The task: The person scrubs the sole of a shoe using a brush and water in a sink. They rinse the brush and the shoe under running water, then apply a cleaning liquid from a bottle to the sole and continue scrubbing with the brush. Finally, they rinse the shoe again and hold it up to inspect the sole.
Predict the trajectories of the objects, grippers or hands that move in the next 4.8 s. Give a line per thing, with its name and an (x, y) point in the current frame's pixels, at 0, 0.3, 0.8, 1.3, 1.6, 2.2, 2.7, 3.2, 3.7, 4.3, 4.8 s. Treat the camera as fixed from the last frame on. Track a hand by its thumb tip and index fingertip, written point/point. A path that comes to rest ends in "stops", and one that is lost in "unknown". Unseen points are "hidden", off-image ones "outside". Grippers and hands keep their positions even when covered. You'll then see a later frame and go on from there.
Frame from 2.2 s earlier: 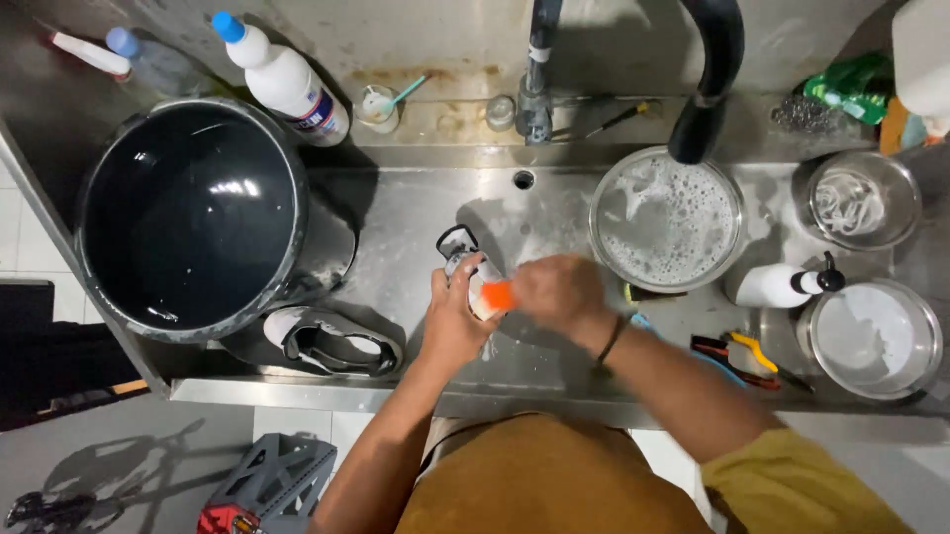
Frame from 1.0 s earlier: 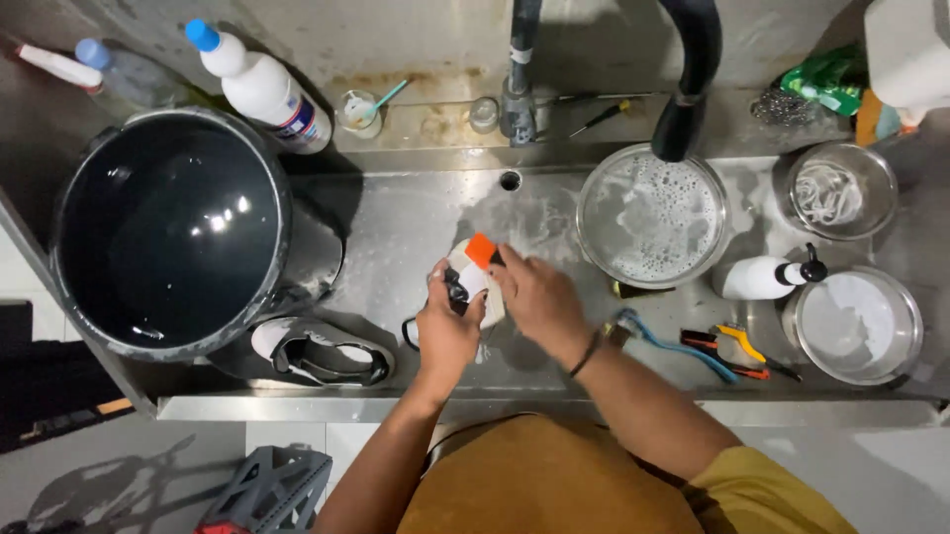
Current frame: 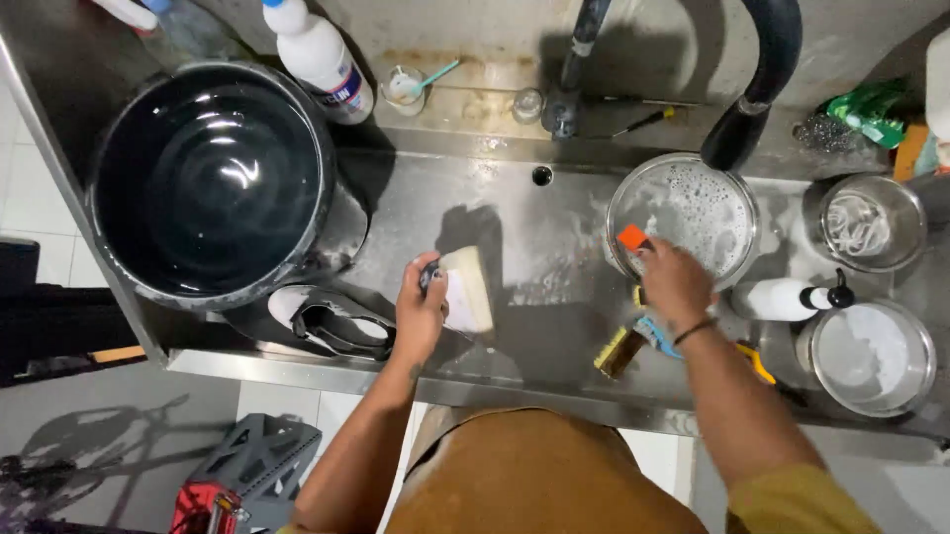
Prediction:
white sneaker with beige sole: (462, 292) (477, 317) (482, 322) (480, 317) (453, 326) (468, 305) (461, 313) (459, 308) (441, 310) (457, 303) (464, 289)
orange scrub brush: (641, 245) (592, 253) (518, 310) (519, 308) (651, 252) (531, 305) (518, 296) (481, 326) (564, 259) (506, 281) (513, 261)
left hand: (442, 280)/(436, 265) (477, 268)/(474, 273) (485, 271)/(490, 273) (469, 281)/(477, 282) (448, 283)/(443, 294) (451, 291)/(454, 279) (421, 312)/(426, 305) (424, 316)/(427, 310) (392, 321)/(397, 312) (428, 309)/(424, 308) (434, 300)/(430, 306)
right hand: (643, 263)/(647, 266) (594, 251)/(601, 253) (531, 274)/(547, 270) (529, 291)/(551, 289) (652, 259)/(662, 275) (542, 290)/(559, 307) (524, 283)/(532, 299) (509, 316)/(515, 323) (577, 270)/(581, 262) (510, 293)/(510, 281) (505, 278)/(505, 272)

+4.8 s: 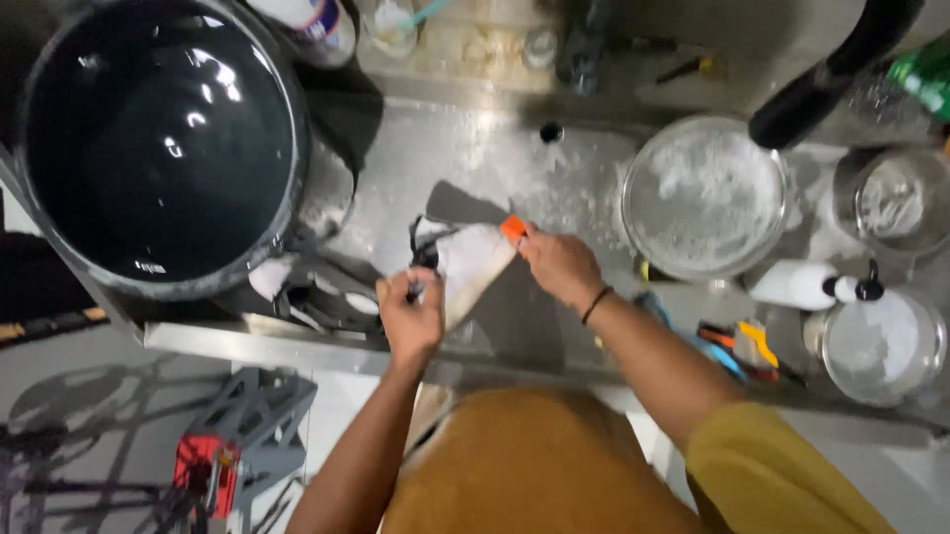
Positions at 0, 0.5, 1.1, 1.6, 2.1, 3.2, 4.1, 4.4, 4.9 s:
white sneaker with beige sole: (466, 264) (452, 264) (461, 260) (465, 261) (475, 257) (434, 309) (440, 283) (478, 274) (493, 288)
orange scrub brush: (521, 234) (513, 226) (661, 180) (523, 207) (620, 180) (509, 286) (674, 195) (677, 221) (555, 258)
left hand: (433, 277)/(429, 283) (413, 288)/(405, 294) (416, 287)/(409, 280) (463, 314)/(424, 266) (489, 302)/(453, 250) (485, 290)/(478, 280) (487, 273)/(468, 245) (503, 288)/(489, 240) (532, 319)/(507, 276)
right hand: (512, 255)/(511, 245) (511, 245)/(507, 239) (650, 193)/(654, 198) (517, 220)/(524, 228) (615, 189)/(623, 198) (523, 260)/(530, 262) (672, 205)/(693, 201) (678, 230)/(689, 206) (561, 270)/(551, 260)

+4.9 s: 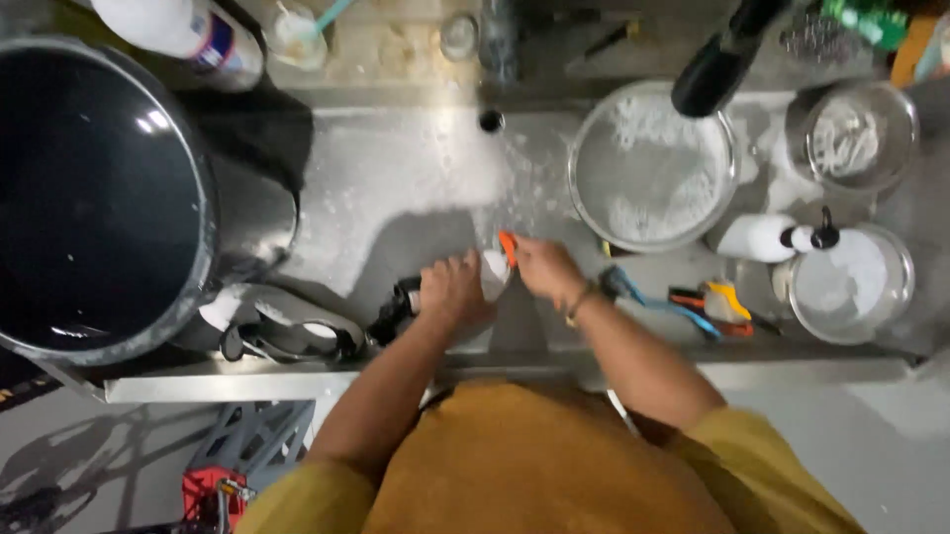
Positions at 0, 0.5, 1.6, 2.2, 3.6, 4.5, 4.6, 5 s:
white sneaker with beige sole: (457, 291) (458, 296) (456, 268) (454, 292) (422, 307) (419, 287) (420, 283) (415, 302)
orange scrub brush: (514, 252) (515, 272) (630, 202) (483, 292) (466, 270) (449, 249) (441, 266) (481, 269)
left hand: (500, 316)/(470, 276) (498, 316)/(470, 272) (483, 294)/(452, 226) (489, 333)/(467, 264) (423, 333)/(403, 298) (386, 296)/(358, 271) (388, 299)/(359, 277) (375, 313)/(344, 302)
right hand: (520, 264)/(510, 254) (520, 269)/(513, 258) (634, 207)/(625, 195) (506, 264)/(517, 266) (475, 272)/(493, 286) (468, 246)/(479, 258) (440, 274)/(465, 288) (466, 267)/(488, 275)

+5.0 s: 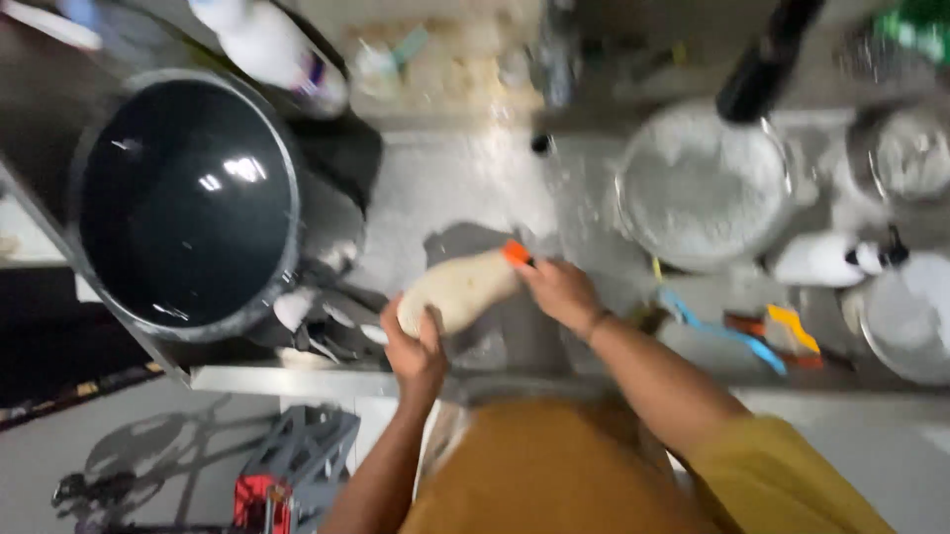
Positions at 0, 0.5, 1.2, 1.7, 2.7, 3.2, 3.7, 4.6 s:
white sneaker with beige sole: (460, 291) (453, 286) (450, 277) (458, 279) (522, 207) (537, 212) (550, 219) (499, 201)
orange scrub brush: (524, 260) (481, 269) (474, 284) (697, 283) (709, 303) stops
left hand: (423, 299)/(395, 288) (418, 300)/(391, 290) (406, 308)/(381, 301) (422, 280)/(402, 252) (483, 184)/(464, 161) (501, 213)/(467, 165) (518, 229)/(502, 184) (434, 199)/(417, 160)
right hand: (509, 258)/(530, 267) (494, 266)/(508, 278) (487, 289)/(500, 290) (699, 284)/(713, 301) (681, 153)/(681, 149) (679, 154)/(674, 142) (653, 182)/(641, 172) (710, 196)/(707, 190)

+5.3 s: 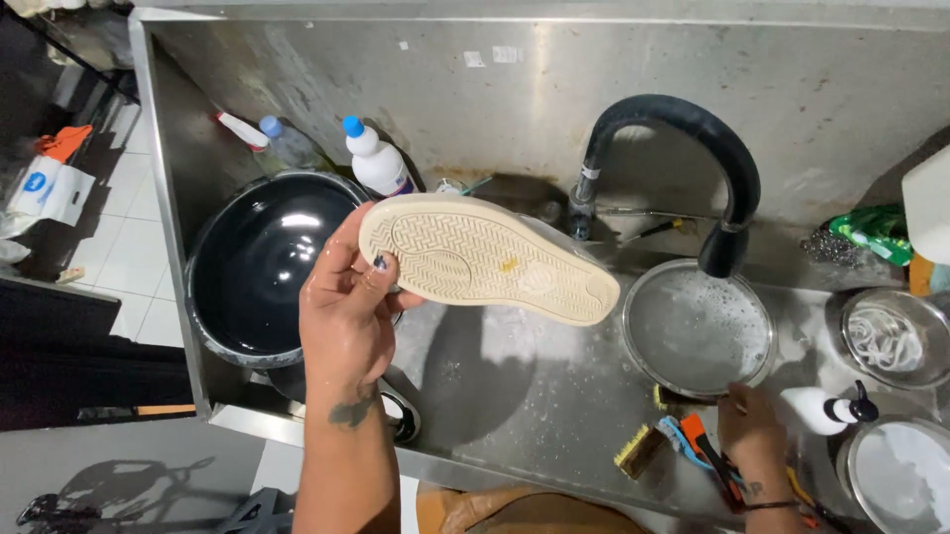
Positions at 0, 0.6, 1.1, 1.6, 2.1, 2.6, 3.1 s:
white sneaker with beige sole: (487, 258) (499, 287) (511, 313) (507, 325) (512, 330) (519, 332) (536, 336)
left hand: (391, 258)/(377, 209) (396, 303)/(374, 253) (401, 329)/(384, 280) (400, 336)/(385, 288) (408, 334)/(390, 289) (422, 344)/(402, 292) (456, 356)/(425, 295)
right hand: (729, 396)/(725, 386) (773, 400)/(770, 379) (724, 362)/(718, 339) (571, 378)/(571, 363) (577, 384)/(576, 375) (578, 388)/(606, 347) (591, 391)/(623, 319)

